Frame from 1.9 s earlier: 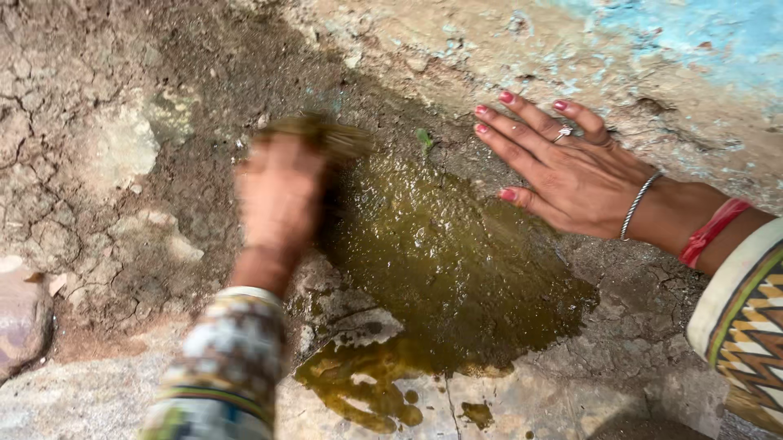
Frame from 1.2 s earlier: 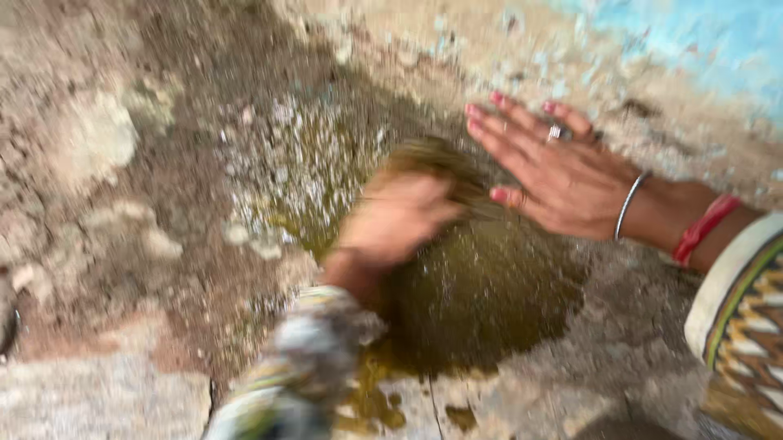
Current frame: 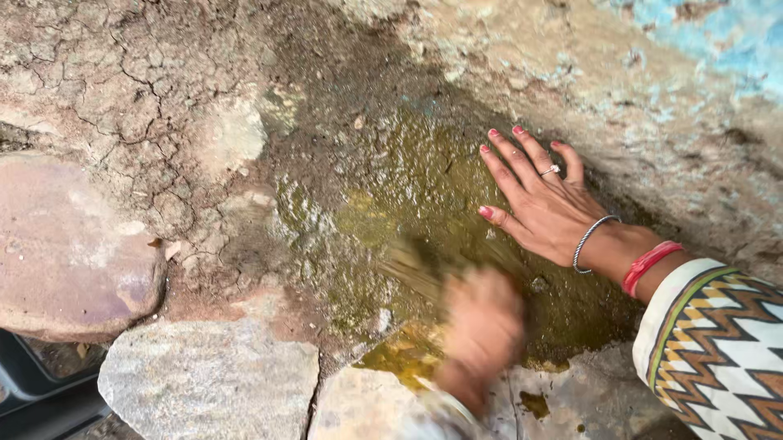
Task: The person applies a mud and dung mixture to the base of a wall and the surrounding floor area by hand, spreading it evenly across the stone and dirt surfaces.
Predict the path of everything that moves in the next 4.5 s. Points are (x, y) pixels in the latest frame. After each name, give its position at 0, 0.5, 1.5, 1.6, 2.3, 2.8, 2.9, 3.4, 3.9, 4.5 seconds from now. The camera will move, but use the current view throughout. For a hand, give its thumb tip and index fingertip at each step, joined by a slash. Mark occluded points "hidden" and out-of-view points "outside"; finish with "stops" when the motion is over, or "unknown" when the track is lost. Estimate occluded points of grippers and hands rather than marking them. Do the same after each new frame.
mud-soaked rag: (447, 269) (309, 181) (432, 324) (499, 383) (255, 268) (157, 160) (167, 176) (171, 190) (398, 293) (393, 247)
left hand: (487, 315)/(485, 289) (291, 210)/(296, 182) (425, 375)/(437, 346) outside/(519, 420) (253, 312)/(266, 276) (164, 193)/(175, 153) (192, 207)/(173, 168) (183, 237)/(204, 207) (402, 351)/(408, 341) (404, 302)/(413, 283)
right hand: (487, 212)/(488, 148) (501, 239)/(505, 184) (555, 320)/(572, 272) (550, 316)/(568, 269) (424, 230)/(440, 178) (343, 180)/(344, 118) (339, 176)/(343, 116) (317, 183)/(302, 122) (292, 170)/(275, 106) (365, 131)/(333, 59)

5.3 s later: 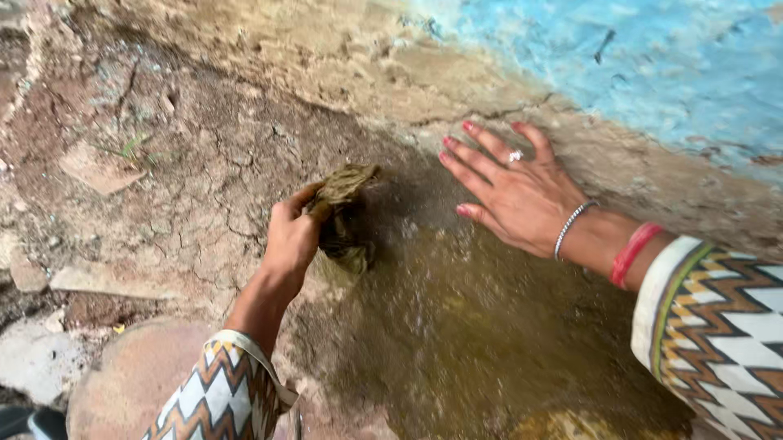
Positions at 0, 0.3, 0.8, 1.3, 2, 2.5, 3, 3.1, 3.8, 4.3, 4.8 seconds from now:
mud-soaked rag: (346, 218) (362, 218) (352, 178) (478, 250) (526, 268) (448, 199) (343, 169) (310, 173) (345, 268) (353, 306) (299, 254)
left hand: (331, 199)/(335, 181) (383, 256)/(367, 204) (359, 214)/(378, 196) (499, 281)/(514, 272) (520, 308)/(542, 301) (487, 236)/(500, 216) (348, 201)/(357, 181) (332, 212)/(343, 177) (339, 290)/(340, 257) (348, 344)/(361, 320) (302, 298)/(298, 272)
right hand: (467, 209)/(451, 158) (475, 203)/(459, 145) (473, 205)/(457, 149) (466, 226)/(442, 183) (442, 187)/(423, 140) (474, 194)/(460, 139) (504, 209)/(487, 151) (505, 215)/(489, 158) (455, 248)/(434, 193) (310, 209)/(293, 156) (309, 194)/(303, 145)

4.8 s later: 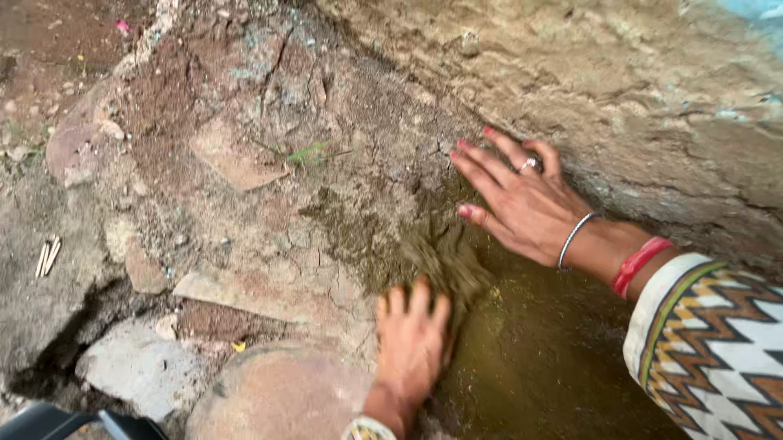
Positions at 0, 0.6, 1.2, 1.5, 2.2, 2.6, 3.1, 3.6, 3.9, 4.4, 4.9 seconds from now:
mud-soaked rag: (438, 269) (474, 272) (441, 265) (389, 185) (343, 184) (586, 314) outside outside outside outside (513, 302)
left hand: (447, 316)/(439, 289) (474, 306)/(489, 285) (426, 292)/(450, 272) (377, 199)/(397, 182) (339, 215)/(345, 193) (604, 350)/(612, 330) outside outside outside outside (540, 305)/(523, 265)
right hand: (469, 213)/(460, 157) (463, 211)/(455, 154) (472, 204)/(471, 150) (475, 204)/(475, 148) (541, 236)/(533, 177) (694, 296)/(704, 228) outside outside outside outside outside

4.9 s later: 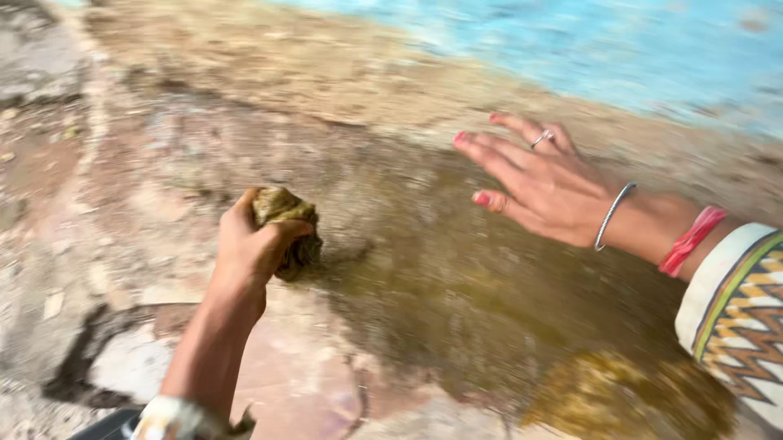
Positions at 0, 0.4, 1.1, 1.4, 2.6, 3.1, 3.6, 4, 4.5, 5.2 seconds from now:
mud-soaked rag: (289, 232) (376, 363) (290, 307) (113, 305) (198, 207) (325, 238) (414, 295) (194, 250) (147, 299) (56, 435)
left hand: (304, 227)/(295, 206) (418, 391)/(423, 359) (298, 326)/(309, 291) (131, 351)/(119, 314) (239, 233)/(235, 208) (323, 280)/(341, 259) (416, 343)/(443, 330) (194, 296)/(203, 266) (191, 275)/(177, 254) (94, 411)/(88, 383)
right hand: (484, 202)/(463, 141) (310, 272)/(278, 224) (260, 267)/(224, 222) (258, 256)/(225, 213) (258, 222)/(218, 188) (270, 213)/(231, 178) (287, 204)/(245, 167) (304, 215)/(274, 175) (194, 275)/(158, 234) (138, 295)/(100, 253)

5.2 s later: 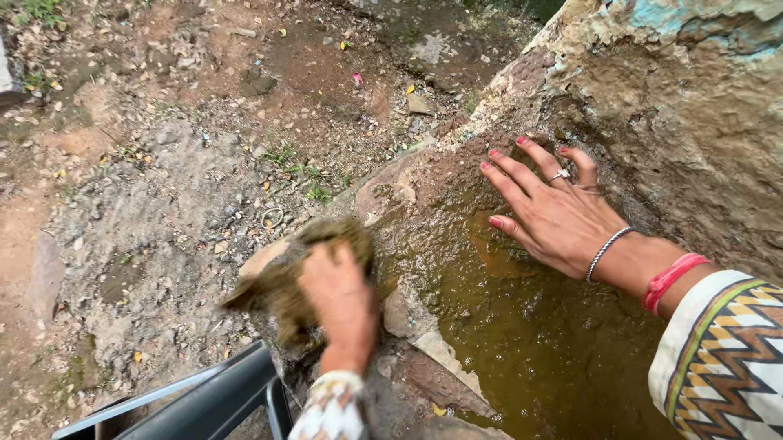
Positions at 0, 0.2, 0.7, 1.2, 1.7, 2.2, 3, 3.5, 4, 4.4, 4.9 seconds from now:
mud-soaked rag: (303, 275) (421, 193) (307, 247) (319, 225) (431, 316) (469, 324) (494, 320) (419, 142) (514, 330) (389, 254) (463, 336)
left hand: (336, 276)/(344, 249) (455, 199)/(464, 173) (324, 278)/(309, 228) (339, 264)/(343, 211) (420, 346)/(454, 331) (498, 368)/(511, 346) (543, 366)/(559, 349) (415, 181)/(437, 146) (502, 383)/(522, 376) (402, 314)/(416, 276) (426, 376)/(461, 358)
right hand: (496, 219)/(488, 163) (495, 211)/(487, 156) (487, 217)/(475, 165) (490, 245)/(483, 191) (478, 263)/(470, 211) (471, 246)/(472, 196) (526, 233)/(538, 183) (543, 225)/(543, 179) (513, 254)/(507, 201) (490, 269)/(481, 219) (483, 271)/(470, 224)

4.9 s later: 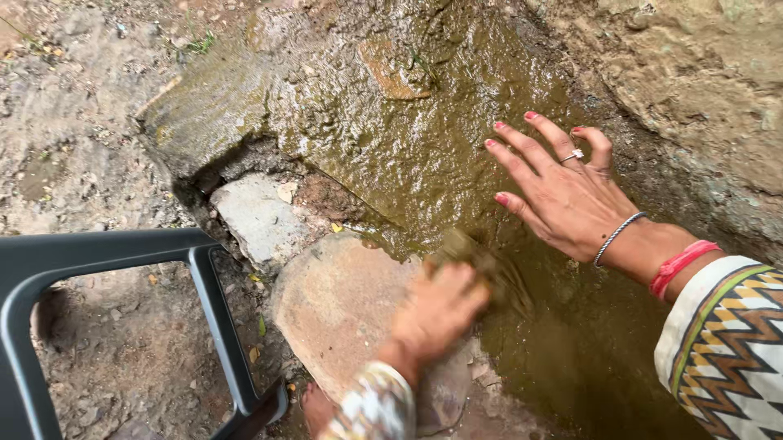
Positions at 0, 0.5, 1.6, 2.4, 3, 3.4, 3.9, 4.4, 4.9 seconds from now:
mud-soaked rag: (480, 271) (489, 330) (389, 269) (287, 245) (302, 257) (281, 251) (239, 274) (253, 281) (244, 282)
left hand: (437, 309)/(475, 293) (511, 378)/(514, 346) (389, 320)/(401, 281) (330, 275)/(299, 250) (329, 287)/(282, 264) (270, 267)/(257, 260) (284, 260)/(276, 248) (282, 273)/(269, 250) (279, 297)/(268, 269)
right hand: (502, 198)/(491, 143) (493, 219)/(482, 165) (439, 255)/(418, 200) (372, 181)/(396, 117) (272, 176)/(271, 103) (288, 222)/(279, 160) (279, 246)/(267, 186) (281, 228)/(271, 169) (267, 237)/(252, 178)

